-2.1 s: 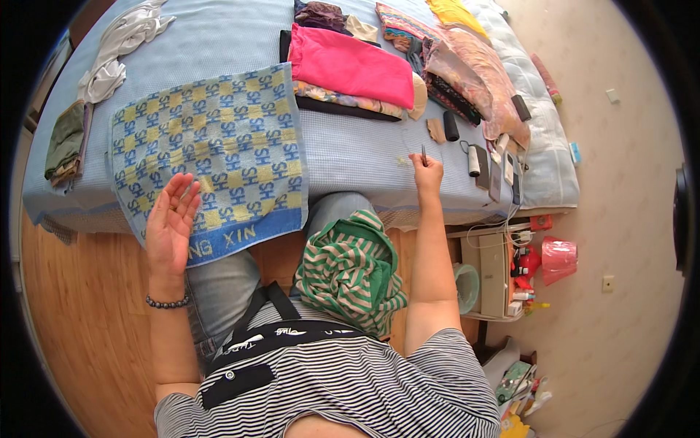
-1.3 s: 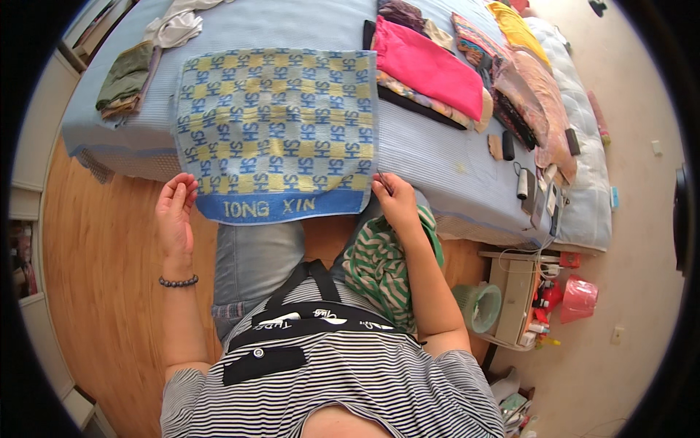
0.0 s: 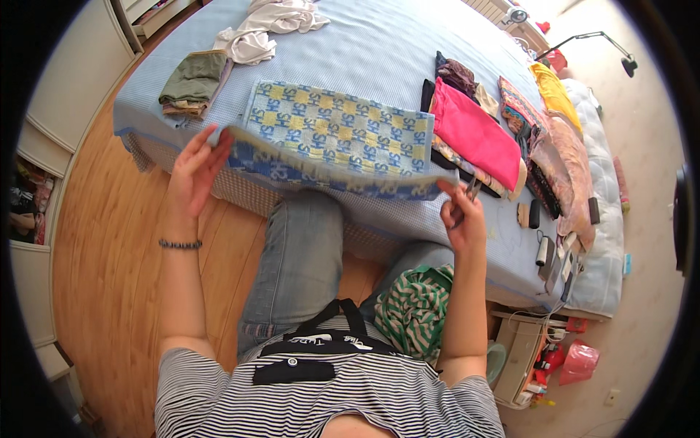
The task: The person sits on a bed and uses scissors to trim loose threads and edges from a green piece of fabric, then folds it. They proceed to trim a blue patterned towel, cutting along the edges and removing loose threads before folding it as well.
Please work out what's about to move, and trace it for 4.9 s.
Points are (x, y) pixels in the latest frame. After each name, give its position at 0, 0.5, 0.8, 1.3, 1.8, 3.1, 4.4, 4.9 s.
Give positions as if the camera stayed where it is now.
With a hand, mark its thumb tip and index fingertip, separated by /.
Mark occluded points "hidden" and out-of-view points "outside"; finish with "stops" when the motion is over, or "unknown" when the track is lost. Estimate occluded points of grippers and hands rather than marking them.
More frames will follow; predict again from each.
blue and yellow patterned towel: (334, 148) (335, 132) (336, 129) (338, 129) (341, 155) (344, 163) stops
small thread scissors: (471, 192) (455, 155) (434, 175) (441, 168) (477, 171) (415, 214) (394, 203) (404, 212)
left hand: (206, 147)/(216, 127) (241, 108)/(237, 96) (247, 159)/(248, 128) (237, 143)/(243, 129) (271, 88)/(259, 84) (280, 143)/(286, 128) (381, 183)/(377, 184) (382, 181)/(378, 183)
right hand: (460, 188)/(451, 180) (444, 150)/(440, 144) (420, 169)/(423, 173) (420, 167)/(427, 167) (462, 163)/(456, 163) (402, 211)/(405, 205) (390, 202)/(394, 195) (396, 207)/(400, 201)

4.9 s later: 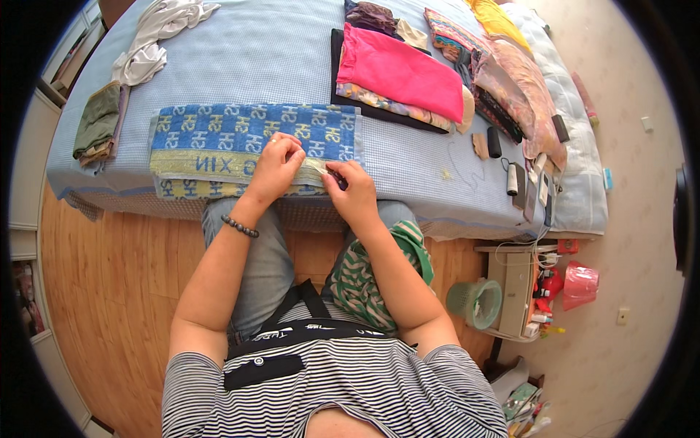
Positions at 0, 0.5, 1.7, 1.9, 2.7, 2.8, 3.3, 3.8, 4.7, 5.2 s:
small thread scissors: (336, 177) (323, 176) (447, 159) (377, 173) (313, 169) (329, 168) (313, 167) (338, 157) (467, 159) (410, 164)
left hand: (302, 152)/(298, 155) (302, 153)/(299, 156) (311, 165)/(309, 160) (300, 157)/(297, 159) (304, 155)/(299, 156) (303, 153)/(298, 156) (304, 154)/(300, 155) (309, 157)/(309, 159) (207, 184)/(213, 176) (154, 187)/(147, 171)
right hand: (324, 176)/(328, 167) (314, 177)/(319, 167) (433, 161)/(439, 157) (361, 168)/(365, 157) (311, 172)/(321, 166) (315, 176)/(327, 167) (307, 170)/(318, 165) (320, 161)/(319, 169) (455, 163)/(457, 164) (390, 165)/(397, 146)

